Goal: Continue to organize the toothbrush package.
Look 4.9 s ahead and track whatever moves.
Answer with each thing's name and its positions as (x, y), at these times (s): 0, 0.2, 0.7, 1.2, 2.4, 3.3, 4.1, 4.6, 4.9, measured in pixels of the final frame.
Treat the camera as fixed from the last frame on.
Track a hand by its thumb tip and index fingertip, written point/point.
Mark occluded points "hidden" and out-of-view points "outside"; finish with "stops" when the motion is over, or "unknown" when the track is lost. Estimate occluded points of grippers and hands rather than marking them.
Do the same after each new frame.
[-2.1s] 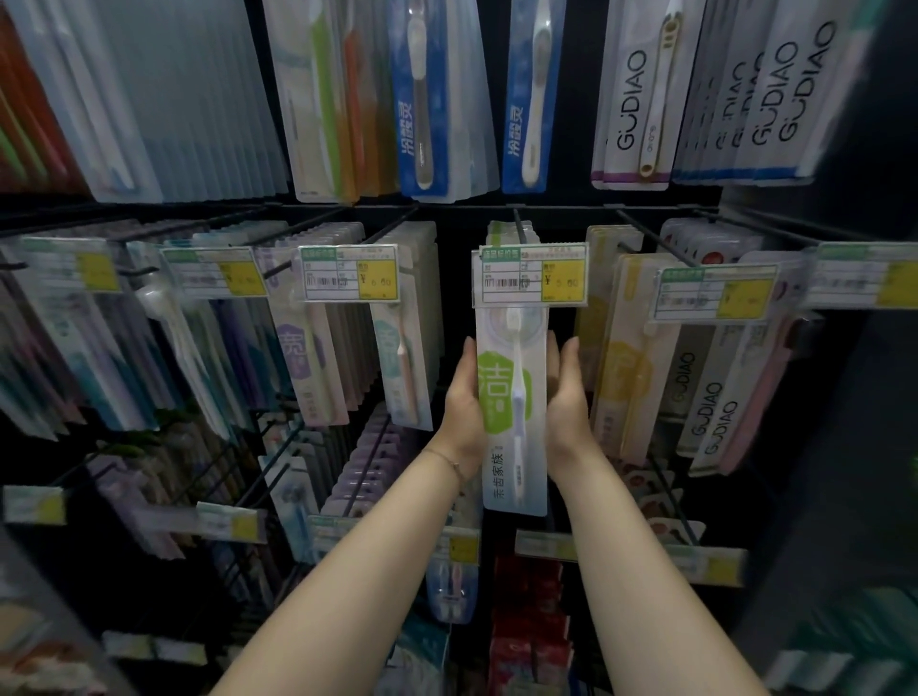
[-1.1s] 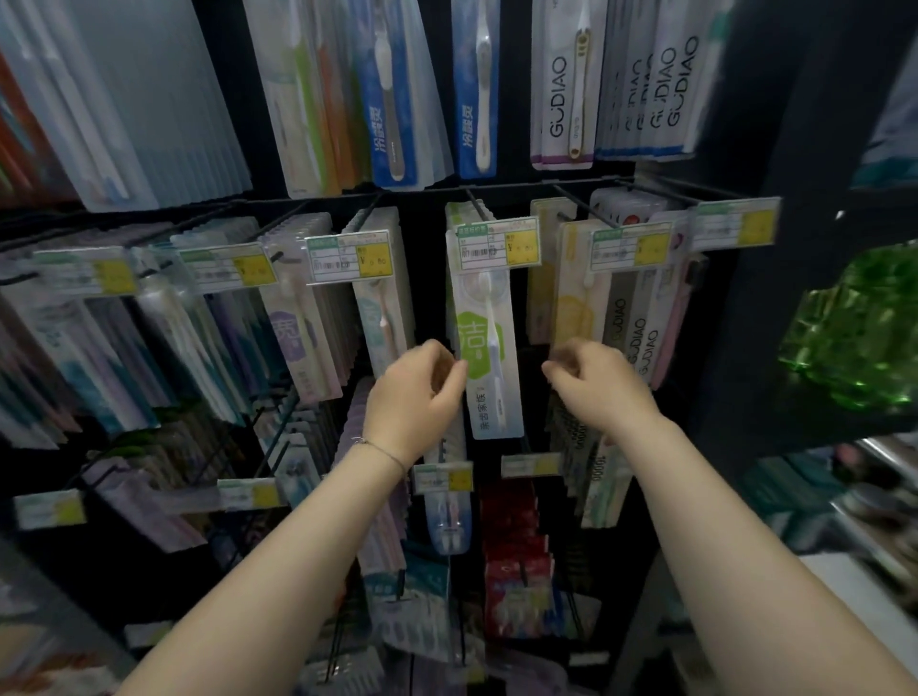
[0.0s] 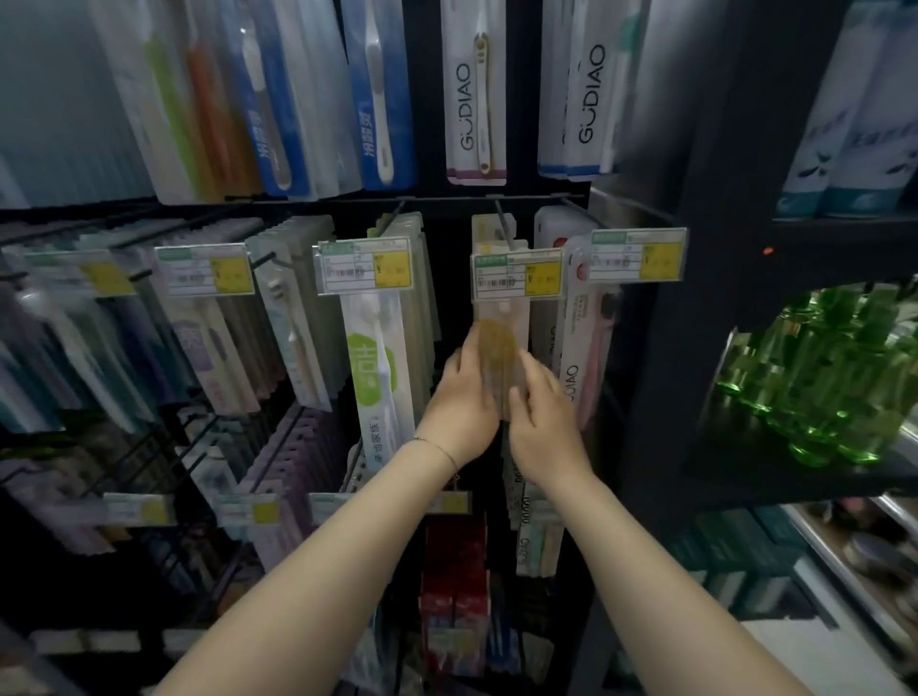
yellow toothbrush package: (499, 337) (500, 325) (497, 303) (494, 294) (484, 301) (484, 301) hidden hidden hidden
teal twin pack of white toothbrushes: (83, 352) (83, 352) (83, 352) (83, 352) (83, 352) (83, 352) (89, 333) (114, 321) (122, 327)
left hand: (497, 383)/(480, 317) (519, 365)/(483, 302) (505, 330)/(511, 305) (509, 312)/(496, 303) (333, 395)/(325, 385) (77, 431)/(76, 402) (100, 375)/(66, 308) (116, 367)/(88, 302) (56, 360)/(65, 346)
right hand: (512, 383)/(517, 342) (505, 364)/(517, 323) (514, 317)/(516, 303) (496, 302)/(491, 293) (395, 365)/(401, 359) (116, 420)/(146, 405) (86, 372)/(79, 303) (112, 364)/(110, 300) (86, 368)/(85, 351)

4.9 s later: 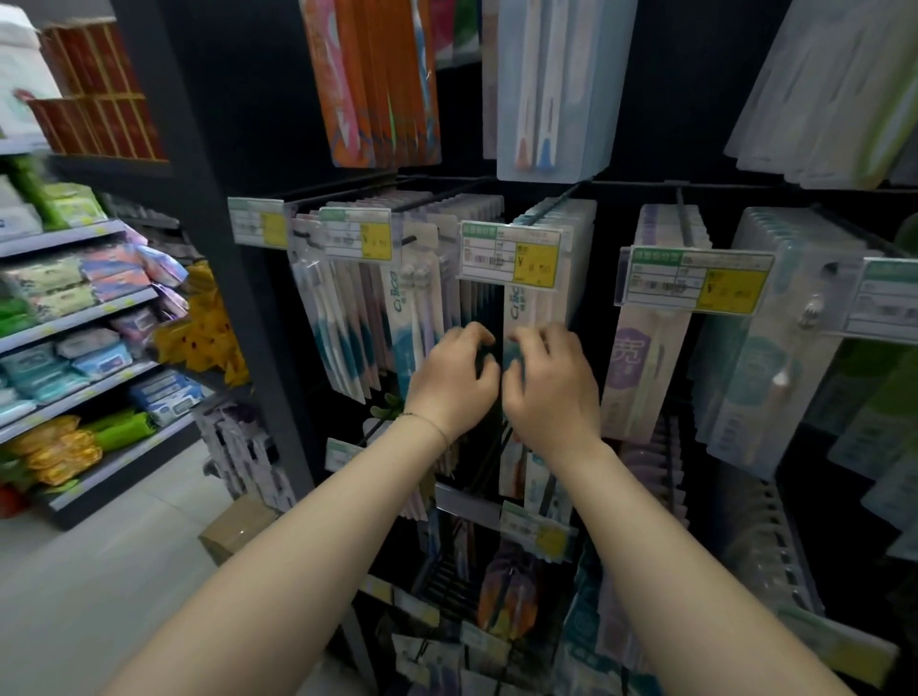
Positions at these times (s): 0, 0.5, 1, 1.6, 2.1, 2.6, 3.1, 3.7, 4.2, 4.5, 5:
teal twin pack of white and purple toothbrushes: (416, 309) (417, 318) (441, 301) (437, 334) (437, 334) (437, 334) (437, 334) (437, 334) (437, 334) (437, 334) hidden
left hand: (491, 351)/(492, 336) (416, 360)/(389, 284) (422, 340)/(412, 268) (416, 407)/(429, 381) (440, 569)/(444, 563) (541, 646)/(565, 588) (622, 633)/(613, 541) (629, 625)/(608, 534) (596, 668)/(591, 640) (631, 689)/(627, 655) outside/(735, 695)
right hand: (520, 367)/(517, 346) (428, 365)/(424, 303) (425, 338)/(435, 269) (449, 398)/(458, 372) (474, 544)/(484, 528) (572, 644)/(587, 618) (587, 633)/(661, 586) (615, 650)/(649, 582) outside/(703, 683) outside outside

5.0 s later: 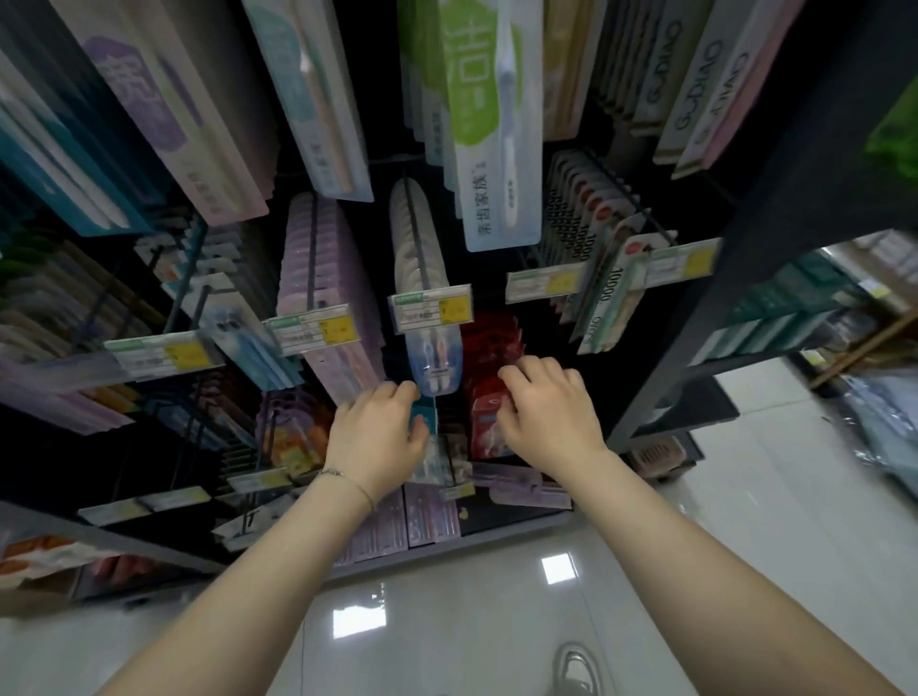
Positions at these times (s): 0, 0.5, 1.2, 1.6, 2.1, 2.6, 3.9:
white 10000-bristle toothbrush package: (617, 294) (617, 294) (631, 272) (633, 264) stops
GUDIAO pink toothbrush package: (732, 86) (732, 86) (732, 86) (732, 86) (732, 86) (732, 86) outside
left hand: (422, 408)/(416, 388) (542, 384)/(533, 361) (625, 314)/(604, 264) (626, 300)/(597, 247) (588, 357)/(577, 346) (578, 347)/(555, 337) (763, 5)/outside
right hand: (511, 408)/(513, 390) (608, 357)/(613, 317) (616, 316)/(621, 267) (606, 317)/(591, 295) (626, 339)/(618, 329) (674, 324)/(674, 321) (742, 26)/outside

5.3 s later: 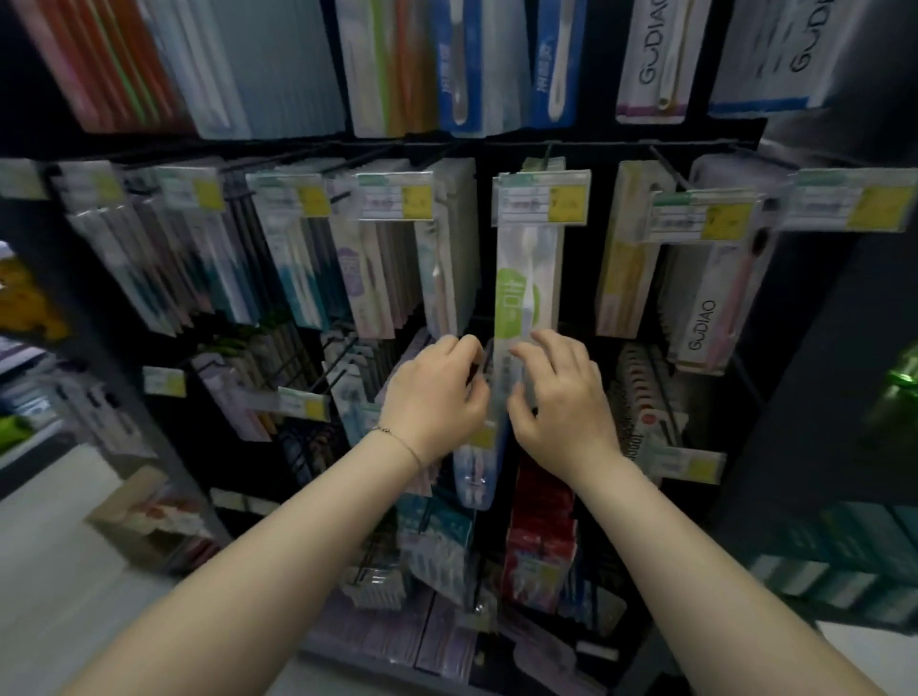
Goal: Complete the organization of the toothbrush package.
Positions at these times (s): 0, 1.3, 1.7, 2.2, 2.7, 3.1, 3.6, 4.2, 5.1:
lilac toothbrush package: hidden (232, 397) (232, 397) (232, 397) (230, 394) (230, 395) (227, 402) (234, 432) (343, 467)
left hand: (484, 367)/(480, 359) (230, 471)/(233, 456) (213, 453)/(214, 437) (203, 444)/(208, 427) (200, 417)/(209, 411) (205, 395)/(200, 393) (206, 398)/(199, 394) (209, 413)/(222, 410) (322, 460)/(326, 459)
right hand: (520, 388)/(519, 354) (235, 470)/(244, 455) (218, 460)/(229, 448) (219, 438)/(232, 427) (220, 413)/(241, 391) (237, 398)/(246, 397) (233, 395)/(233, 394) (237, 411)/(239, 421) (353, 444)/(349, 463)

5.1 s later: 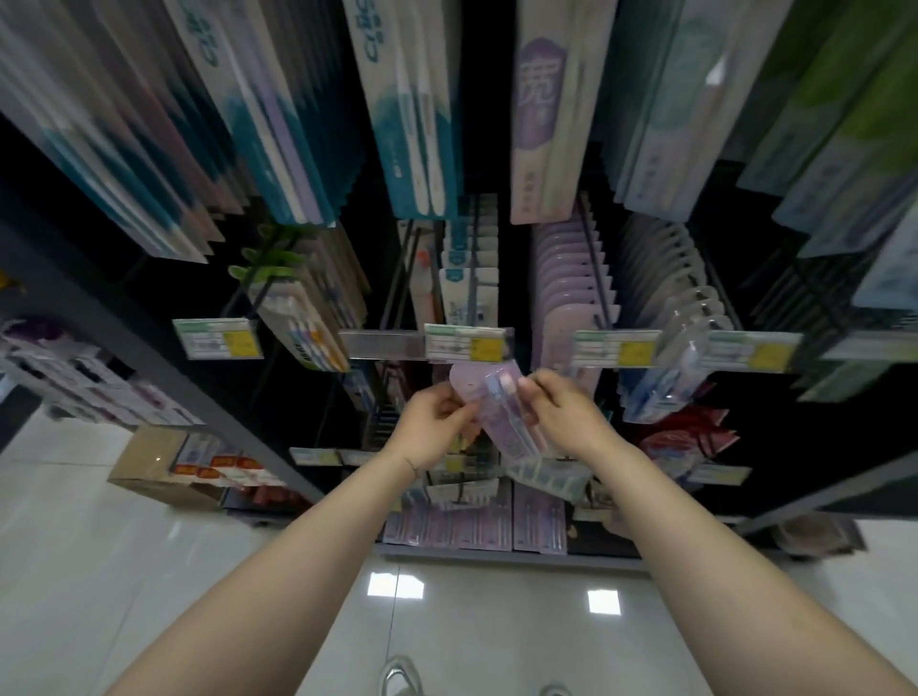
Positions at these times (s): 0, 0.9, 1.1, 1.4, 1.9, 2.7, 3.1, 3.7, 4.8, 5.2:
lilac toothbrush package: (502, 408) (587, 386) (592, 393) (573, 375) stops
green-topped children's toothbrush package: (298, 323) (298, 323) (298, 323) (298, 323) (298, 323) (293, 318) (293, 310) (292, 297) (301, 299) (301, 299)
left hand: (475, 404)/(480, 401) (555, 370)/(561, 365) (569, 371)/(573, 364) (540, 386)/(529, 373) (439, 412)/(434, 405) (290, 369)/(291, 354) unknown
right hand: (519, 378)/(523, 405) (623, 363)/(611, 376) (628, 366)/(614, 392) (610, 397)/(607, 398) (494, 411)/(501, 403) (314, 376)/(296, 301) unknown

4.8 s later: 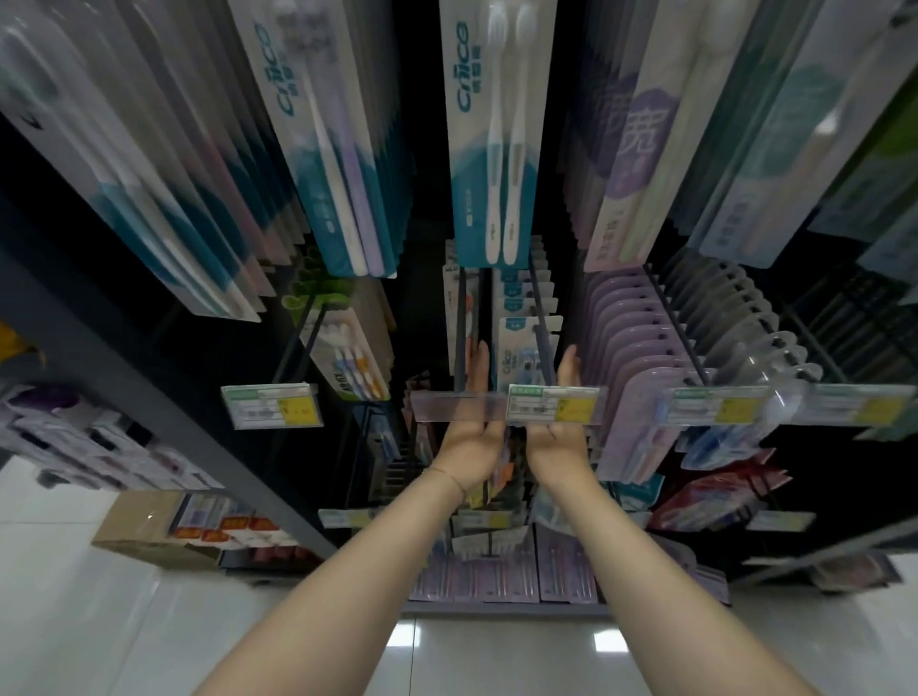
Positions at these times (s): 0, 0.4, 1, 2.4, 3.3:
right hand: (520, 400)/(553, 361) (525, 430)/(534, 426) (528, 421)/(531, 381) (638, 388)/(628, 363) (506, 194)/(546, 62)

